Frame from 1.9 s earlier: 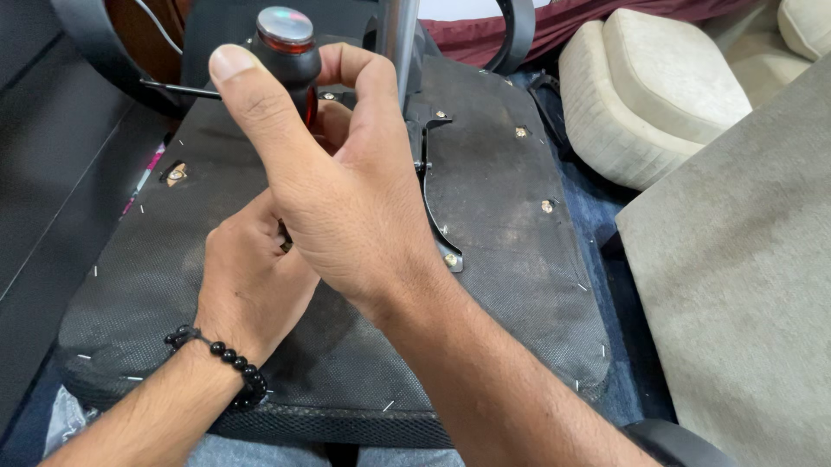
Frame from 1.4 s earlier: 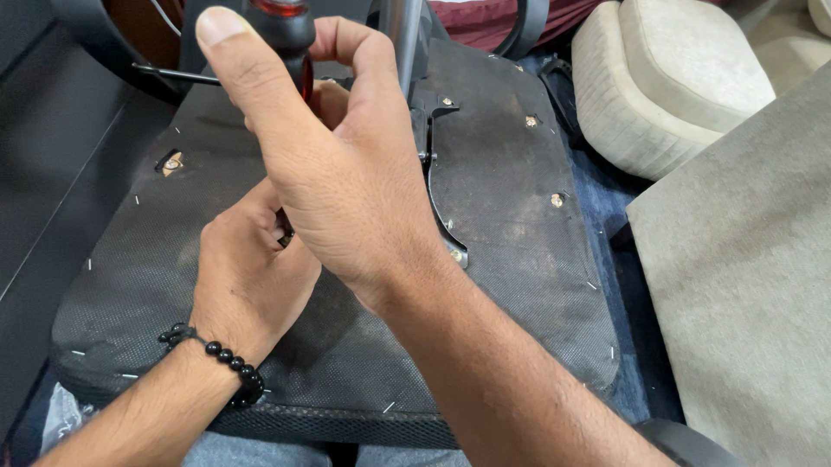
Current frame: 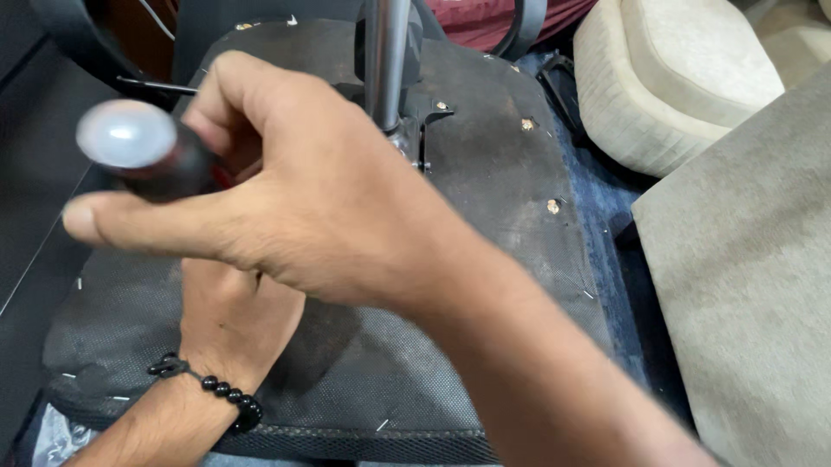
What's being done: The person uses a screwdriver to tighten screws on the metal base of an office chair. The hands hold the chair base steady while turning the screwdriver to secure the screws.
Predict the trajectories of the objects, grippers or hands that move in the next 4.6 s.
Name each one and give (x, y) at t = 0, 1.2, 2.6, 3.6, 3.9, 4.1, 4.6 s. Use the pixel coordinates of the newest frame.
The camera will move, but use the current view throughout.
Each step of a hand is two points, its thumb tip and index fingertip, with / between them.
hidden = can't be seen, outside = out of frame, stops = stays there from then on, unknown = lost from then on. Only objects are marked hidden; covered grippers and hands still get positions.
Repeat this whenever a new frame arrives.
red and black screwdriver: (201, 169) (256, 171) (254, 166) (271, 159) (270, 161) (284, 146) (258, 98)
right hand: (68, 240)/(198, 191) (84, 156)/(188, 211) (71, 151)/(201, 196) (120, 120)/(205, 143) (116, 127)/(196, 153) (153, 109)/(238, 164) (208, 115)/(262, 80)

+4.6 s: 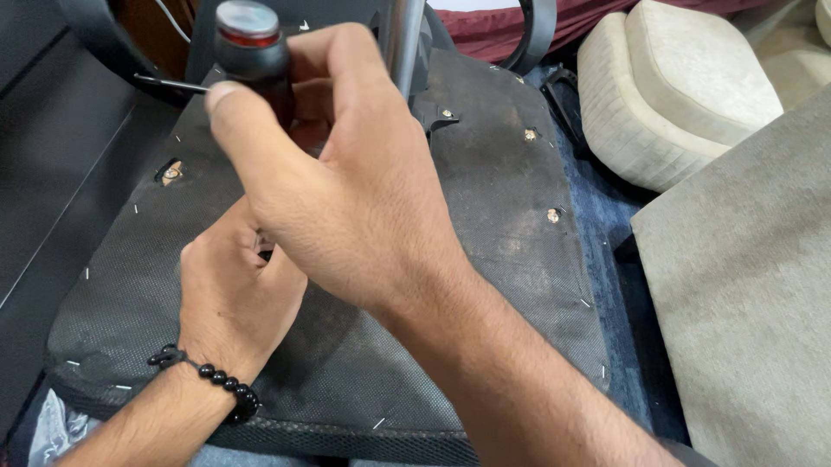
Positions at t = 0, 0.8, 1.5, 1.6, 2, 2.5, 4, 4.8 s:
red and black screwdriver: (266, 93) (217, 87) (299, 142) (304, 135) (310, 123) (319, 108) (212, 148) (237, 140)
left hand: (311, 225)/(301, 229) (308, 228)/(298, 236) (316, 214)/(303, 217) (319, 212)/(304, 212) (310, 249)/(304, 251) (332, 235)/(311, 223) (313, 233)/(295, 248) (321, 242)/(300, 243)
right hand: (223, 105)/(272, 75) (250, 53)/outside (294, 51)/(262, 71) (284, 47)/(248, 66) (178, 59)/(148, 54) outside/(292, 45) (160, 49)/(184, 96) (211, 28)/(169, 79)

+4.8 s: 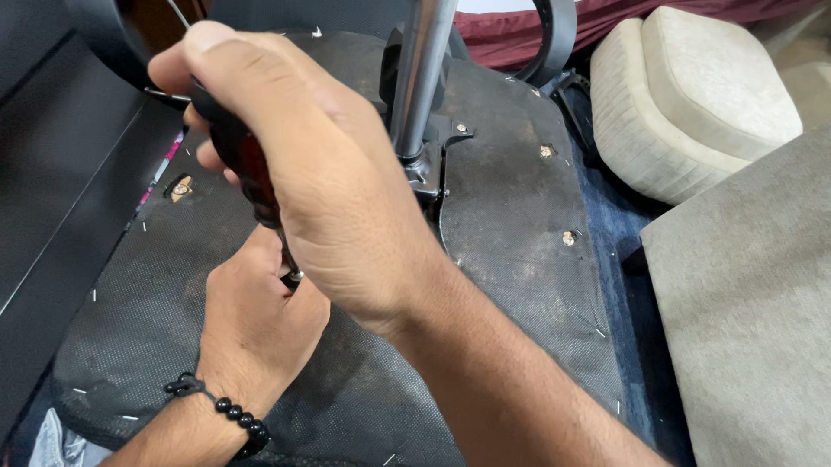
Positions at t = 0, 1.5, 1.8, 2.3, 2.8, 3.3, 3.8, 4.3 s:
red and black screwdriver: (247, 162) (314, 86) (229, 103) (291, 148) (225, 154) (330, 148) (280, 182) (275, 110)
left hand: (330, 260)/(307, 260) (328, 261)/(312, 266) (322, 254)/(304, 258) (333, 273)/(316, 255) (319, 272)/(308, 289) (338, 270)/(320, 254) (331, 247)/(317, 235) (336, 273)/(317, 243)
right hand: (226, 63)/(178, 108) (246, 24)/(246, 112) (136, 66)/(158, 81) (167, 66)/(234, 146) (74, 146)/(182, 170) (241, 100)/(321, 154) (195, 118)/(218, 133) (198, 91)/(269, 211)

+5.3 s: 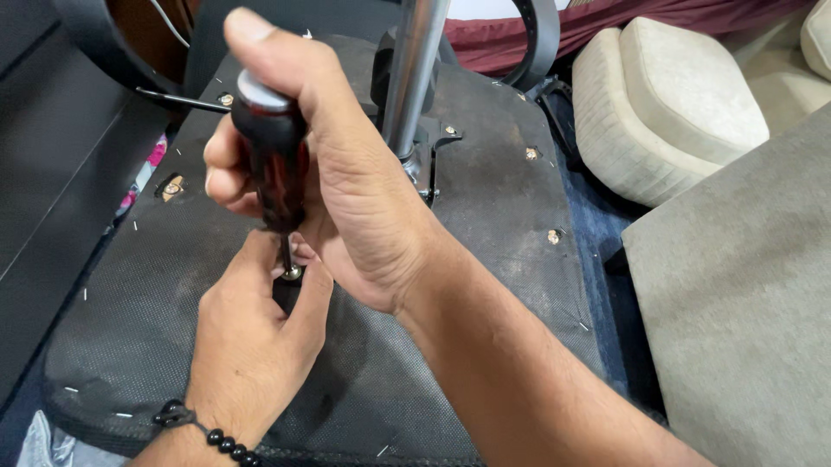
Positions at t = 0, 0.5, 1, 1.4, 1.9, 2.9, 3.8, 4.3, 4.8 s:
red and black screwdriver: (278, 171) (231, 194) (252, 125) (290, 108) hidden hidden (217, 116) (268, 148) (317, 179)
left hand: (324, 257)/(301, 248) (293, 258)/(290, 268) (303, 240)/(282, 245) (274, 240)/(260, 201) (105, 80)/(293, 160) (194, 151)/(241, 131) (182, 146)/(286, 195) (98, 85)/(229, 108) (292, 151)/(350, 137)
right hand: (253, 18)/(223, 157) (161, 54)/(201, 114) (134, 75)/(192, 147) (206, 73)/(191, 95) (223, 56)/(217, 66) (213, 41)/(189, 60) (260, 11)/(263, 23) (281, 85)/(239, 98) outside

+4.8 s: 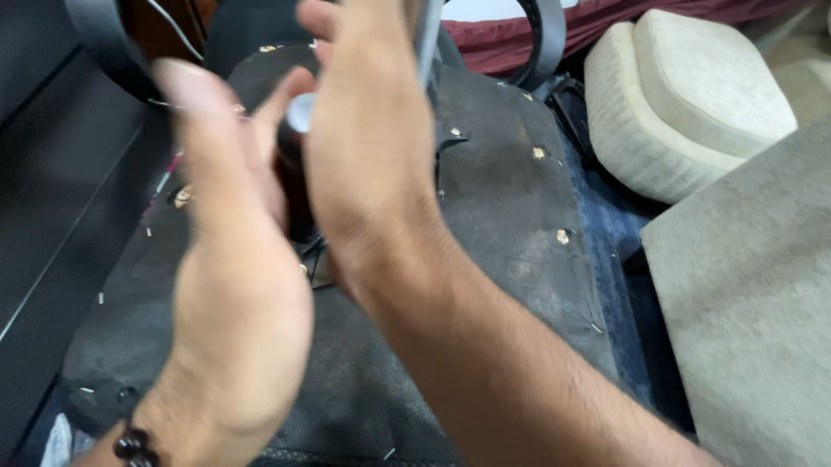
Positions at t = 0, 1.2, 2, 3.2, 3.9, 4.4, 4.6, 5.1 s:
red and black screwdriver: (297, 175) (304, 136) (317, 195) (271, 199) (323, 163) (270, 175) (253, 172) (244, 180)
left hand: (257, 146)/(333, 132) (298, 225)/(286, 148) (291, 270)/(284, 247) (286, 271)/(285, 255) (298, 266)/(284, 255) (289, 266)/(271, 253) (295, 268)/(282, 254) (299, 260)/(287, 247)
right hand: outside (290, 166)/(278, 125) (279, 242)/(286, 215) (275, 264)/(274, 240) (286, 223)/(305, 219) (264, 236)/(292, 222) (263, 240)/(277, 221) (262, 246)/(273, 225)

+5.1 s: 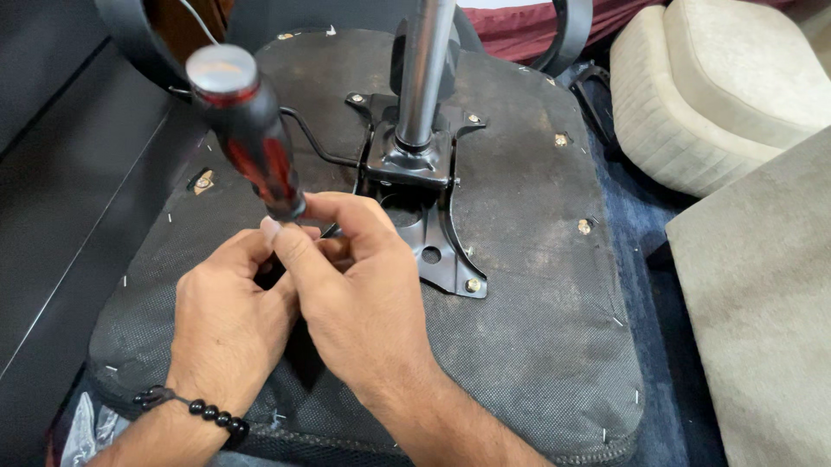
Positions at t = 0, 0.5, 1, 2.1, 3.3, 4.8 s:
red and black screwdriver: (264, 166) (275, 149) (285, 136) (323, 101) (316, 123) (229, 166)
left hand: (315, 249)/(304, 235) (318, 245)/(295, 252) (302, 261)/(291, 252) (308, 245)/(298, 230) (295, 252)/(288, 244) (306, 265)/(307, 249)
right hand: (279, 233)/(291, 212) (240, 180)/(322, 142) (235, 162)/(281, 87) (211, 8)/(249, 73) (236, 55)/(249, 90) (75, 73)/(144, 170)

